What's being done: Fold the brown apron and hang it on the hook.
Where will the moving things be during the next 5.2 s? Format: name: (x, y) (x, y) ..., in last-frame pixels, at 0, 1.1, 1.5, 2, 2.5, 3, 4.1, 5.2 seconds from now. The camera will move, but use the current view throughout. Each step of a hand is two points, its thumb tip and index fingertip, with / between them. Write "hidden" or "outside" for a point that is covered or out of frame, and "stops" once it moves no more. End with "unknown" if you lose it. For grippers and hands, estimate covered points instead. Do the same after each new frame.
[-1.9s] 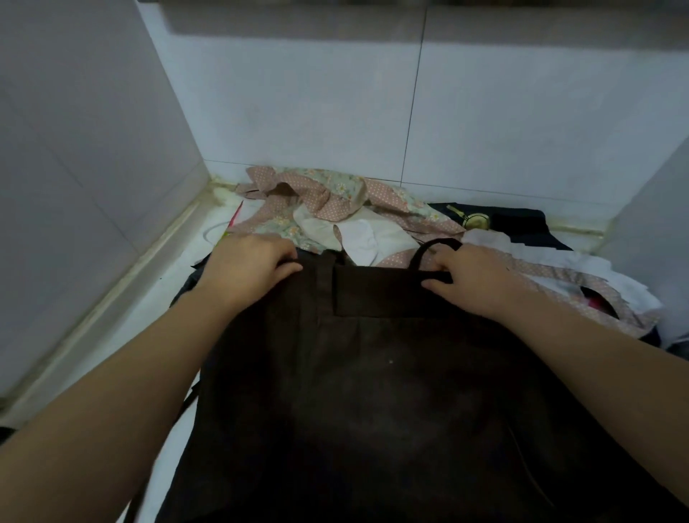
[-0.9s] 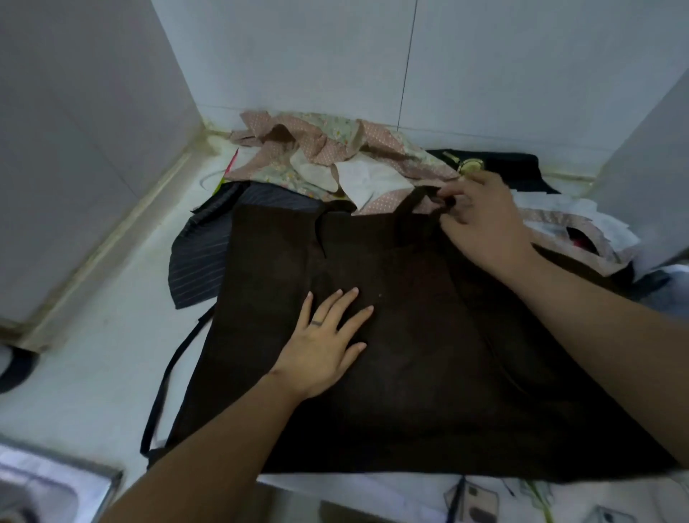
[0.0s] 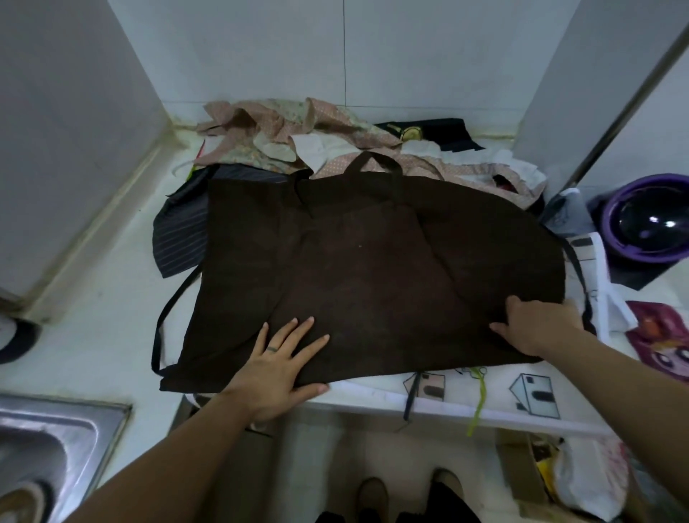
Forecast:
brown apron: (377, 278) (368, 261) (372, 332) (362, 312) (369, 306) (375, 306) (368, 301) (362, 327)
left hand: (325, 385)/(328, 329) (268, 330)/(285, 323) (231, 374)/(243, 373) (182, 283)/(194, 287) (297, 283)/(306, 259) (309, 254)/(311, 252) (320, 344)/(319, 312) (261, 314)/(261, 312)
right hand: (489, 313)/(510, 307) (479, 327)/(445, 318) (506, 367)/(491, 369) (464, 261)/(458, 266) (443, 240)/(441, 240) (441, 248)/(446, 249) (413, 336)/(399, 299) (447, 310)/(453, 316)

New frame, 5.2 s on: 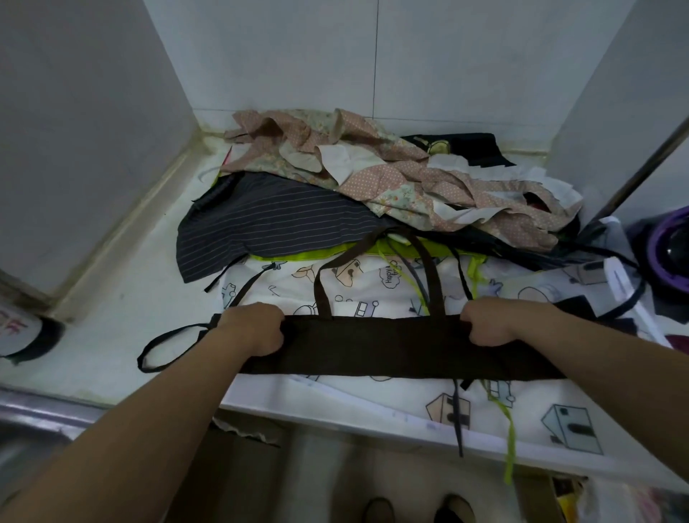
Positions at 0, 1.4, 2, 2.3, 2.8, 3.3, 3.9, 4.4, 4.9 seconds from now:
brown apron: (382, 346) (406, 337) (414, 334) (407, 333) (393, 340) (402, 329) (418, 330) (416, 329) (418, 322)
left hand: (279, 326)/(279, 324) (391, 364)/(385, 336) (395, 366)/(396, 326) (382, 358)/(388, 327) (279, 334)/(280, 339) (269, 311)/(285, 293) (402, 352)/(399, 317) (406, 344)/(400, 312) (379, 352)/(398, 316)
right hand: (473, 333)/(479, 340) (472, 314)/(504, 311) (458, 327)/(459, 315) (448, 369)/(426, 350) (444, 337)/(453, 347) (438, 316)/(460, 328) (471, 327)/(497, 327) (496, 305)/(535, 321) (457, 304)/(452, 293)

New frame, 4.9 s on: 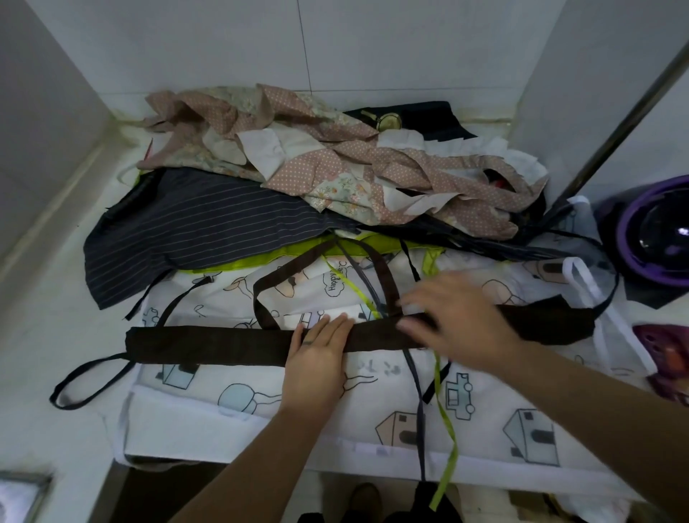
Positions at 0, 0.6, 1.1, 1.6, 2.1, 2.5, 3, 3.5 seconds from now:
brown apron: (366, 335) (336, 194) (275, 42) outside outside outside (314, 20) outside
left hand: (328, 369)/(347, 326) (314, 185)/(337, 188) outside outside outside unknown
right hand: (403, 317)/(401, 300) (368, 192)/(318, 173) outside (355, 21)/outside (250, 7)/outside (221, 8)/outside (248, 87)/(284, 39) (325, 116)/(331, 62)

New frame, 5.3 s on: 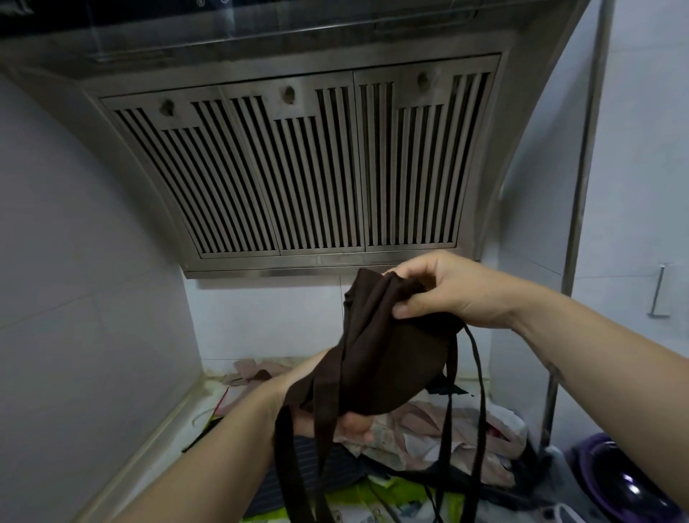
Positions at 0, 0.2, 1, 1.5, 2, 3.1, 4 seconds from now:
brown apron: (388, 350) (392, 355) (355, 353) (371, 352) (375, 360) (350, 356) (383, 375)
right hand: (391, 315)/(376, 306) (385, 315)/(385, 308) (366, 334)/(389, 336) (368, 317)/(383, 320) (355, 333)/(350, 325) (384, 292)/(379, 323) (395, 388)/(392, 372)

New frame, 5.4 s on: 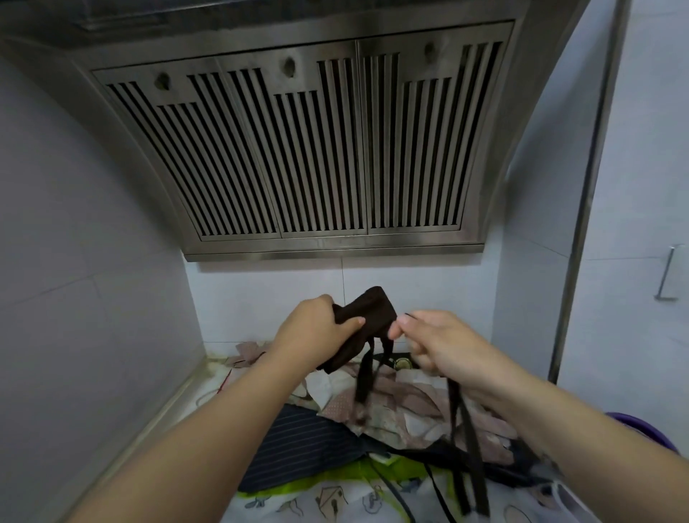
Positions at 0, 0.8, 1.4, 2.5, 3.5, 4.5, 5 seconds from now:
brown apron: (364, 321) (417, 345) (348, 295) (411, 358) (402, 329) (408, 337) (412, 341)
left hand: (361, 314)/(335, 318) (390, 338)/(393, 313) (330, 300)/(331, 289) (379, 340)/(378, 347) (390, 330)/(395, 276) (408, 327)/(391, 304) (409, 323)/(400, 307)
right hand: (400, 314)/(389, 336) (402, 353)/(414, 359) (380, 340)/(382, 376) (405, 340)/(431, 365) (396, 302)/(424, 319) (425, 294)/(422, 292) (421, 304)/(414, 300)

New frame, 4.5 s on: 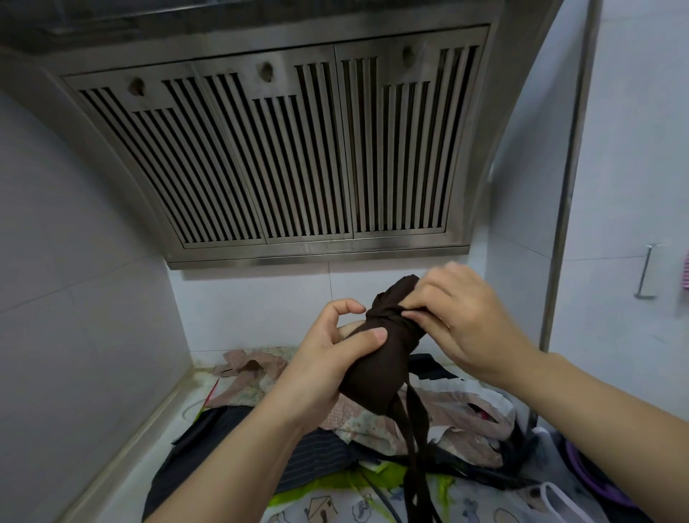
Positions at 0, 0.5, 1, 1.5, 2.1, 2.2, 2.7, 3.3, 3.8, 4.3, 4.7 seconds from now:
brown apron: (388, 345) (392, 349) (388, 336) (371, 327) (358, 312) (355, 311) (359, 315) (356, 314) (368, 323) (374, 318) (372, 302)
left hand: (386, 335)/(371, 310) (389, 329)/(380, 314) (382, 323)/(371, 305) (368, 311)/(354, 294) (374, 321)/(359, 292) (372, 319)/(357, 291) (373, 320)/(357, 289) (369, 314)/(356, 282) (380, 333)/(378, 290) (380, 324)/(381, 281) (374, 309)/(388, 275)
right hand: (403, 300)/(402, 298) (400, 311)/(394, 306) (398, 308)/(397, 307) (379, 326)/(378, 305) (373, 302)/(362, 285) (374, 301)/(362, 286) (376, 317)/(359, 309) (378, 320)/(376, 318) (382, 329)/(379, 338) (389, 323)/(391, 325) (381, 320)/(375, 326)

